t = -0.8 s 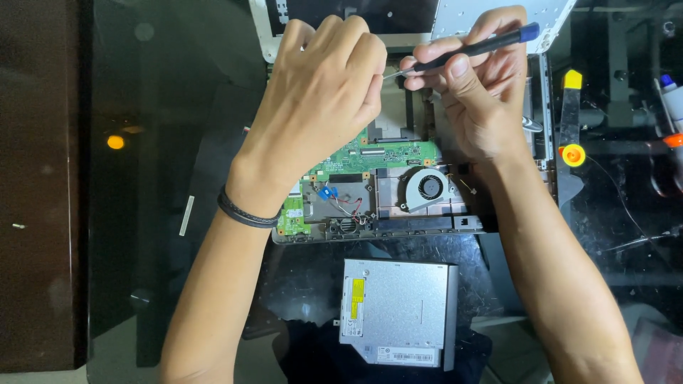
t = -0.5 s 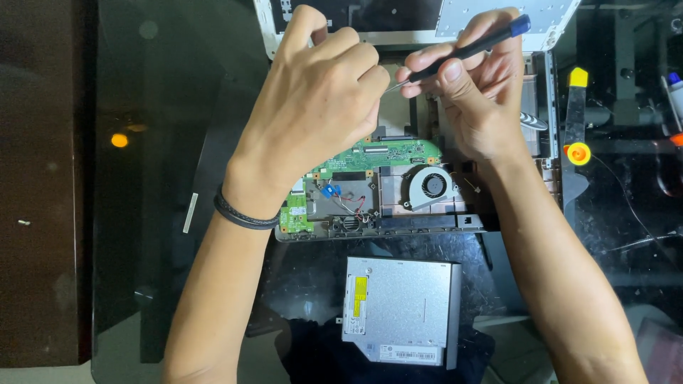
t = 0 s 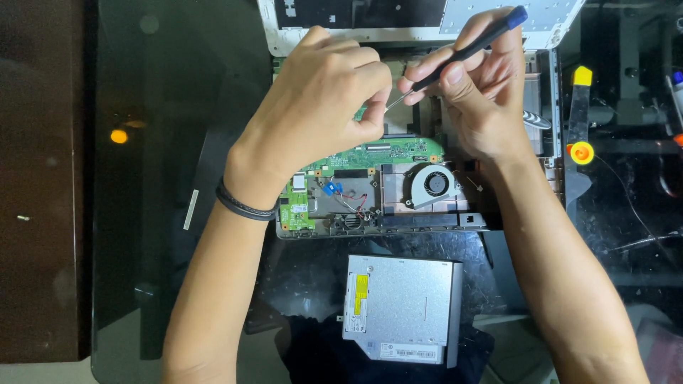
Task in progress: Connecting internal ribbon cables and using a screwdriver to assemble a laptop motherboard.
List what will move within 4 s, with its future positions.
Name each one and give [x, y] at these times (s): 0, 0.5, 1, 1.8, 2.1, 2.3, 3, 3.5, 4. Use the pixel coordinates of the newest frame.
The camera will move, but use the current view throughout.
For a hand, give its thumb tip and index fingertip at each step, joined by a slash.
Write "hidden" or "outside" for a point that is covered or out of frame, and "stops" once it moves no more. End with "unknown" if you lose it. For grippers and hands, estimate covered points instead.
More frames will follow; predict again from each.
black screwdriver with blue cap: [454, 60] [453, 61] [451, 59] [463, 53] [487, 29] [487, 21] [484, 23] [498, 28] [467, 58]
left hand: [375, 91]/[363, 106] [383, 92]/[370, 100] [378, 79]/[378, 87] [377, 70]/[371, 77] [346, 39]/[352, 40] [348, 41]/[353, 40] [352, 41]/[352, 43] [356, 64]/[367, 57] [347, 130]/[353, 119]
right hand: [449, 73]/[462, 54] [455, 67]/[468, 46] [458, 58]/[472, 43] [469, 51]/[484, 36] [518, 21]/[526, 9] [523, 17]/[535, 8] [523, 22]/[538, 2] [535, 16]/outside [487, 45]/[518, 28]

